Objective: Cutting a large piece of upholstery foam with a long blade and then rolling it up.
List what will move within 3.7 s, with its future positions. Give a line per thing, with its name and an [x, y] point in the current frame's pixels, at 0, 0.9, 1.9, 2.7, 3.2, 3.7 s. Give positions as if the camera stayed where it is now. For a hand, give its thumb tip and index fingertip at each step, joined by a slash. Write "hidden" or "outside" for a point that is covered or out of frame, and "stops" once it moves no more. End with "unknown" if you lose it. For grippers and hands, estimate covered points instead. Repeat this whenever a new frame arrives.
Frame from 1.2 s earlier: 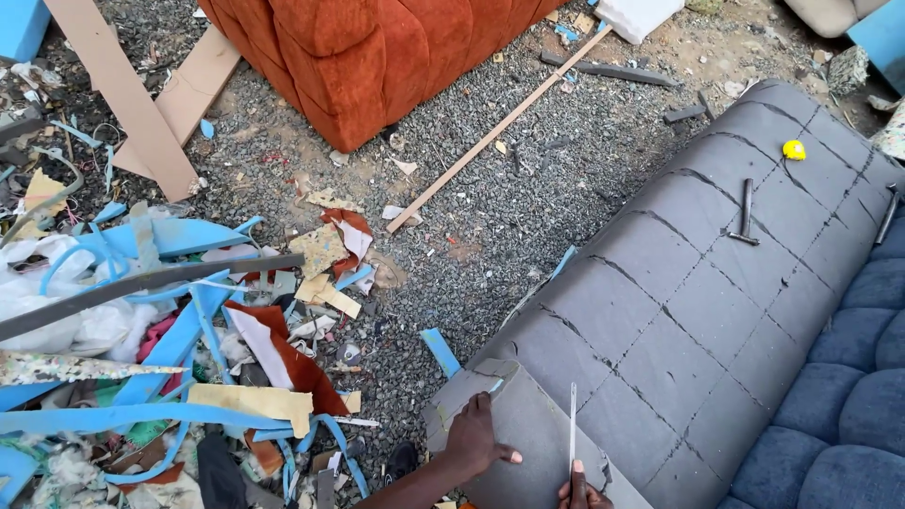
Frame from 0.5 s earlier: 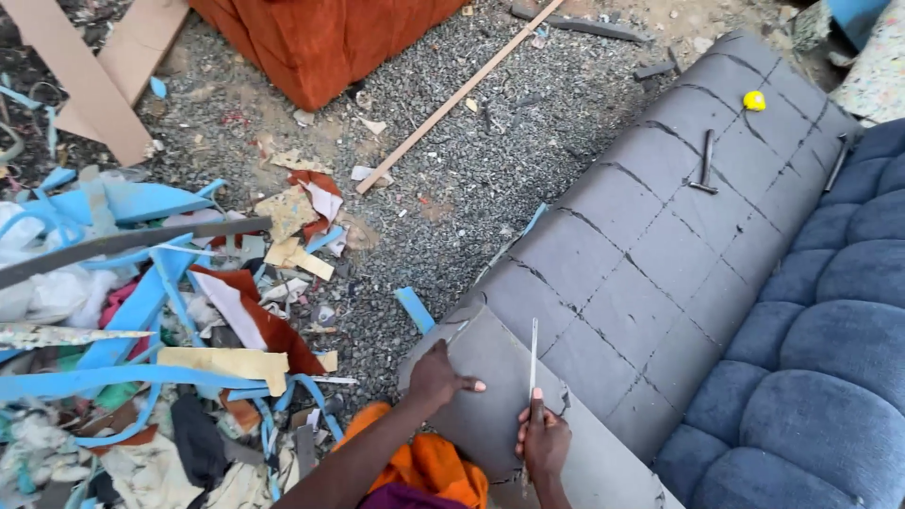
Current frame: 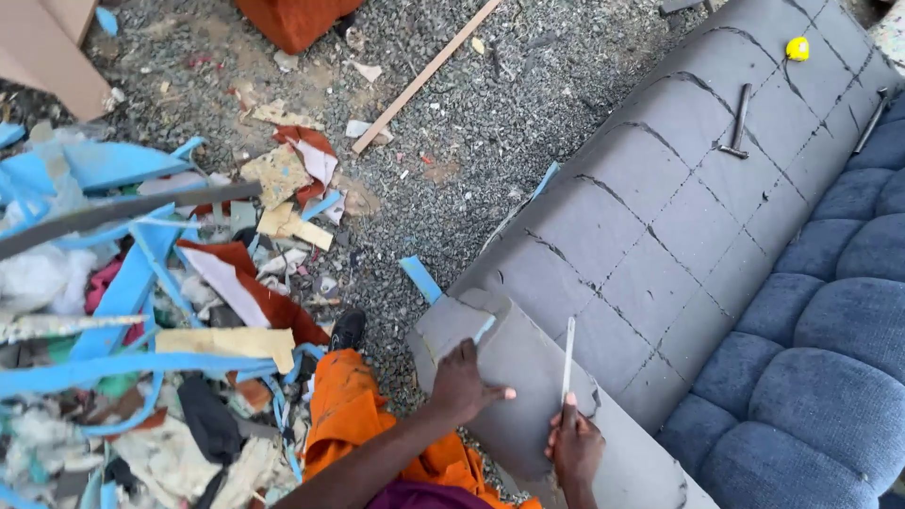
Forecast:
long thin metal blade: [567, 362] [549, 317] [548, 336] [635, 374] [633, 374] [657, 353]
grey foam offcut: [450, 328] [458, 291] hidden hidden hidden hidden
left hand: [517, 388]/[470, 335] [458, 342]/[465, 331] [469, 317]/[474, 308] [566, 364]/[558, 330] [564, 360]/[557, 330] [574, 393]/[566, 350]
right hand: [571, 390]/[549, 424] [522, 346]/[498, 362] [523, 371]/[503, 381] [636, 419]/[631, 429] [631, 417]/[622, 423] [644, 401]/[660, 401]

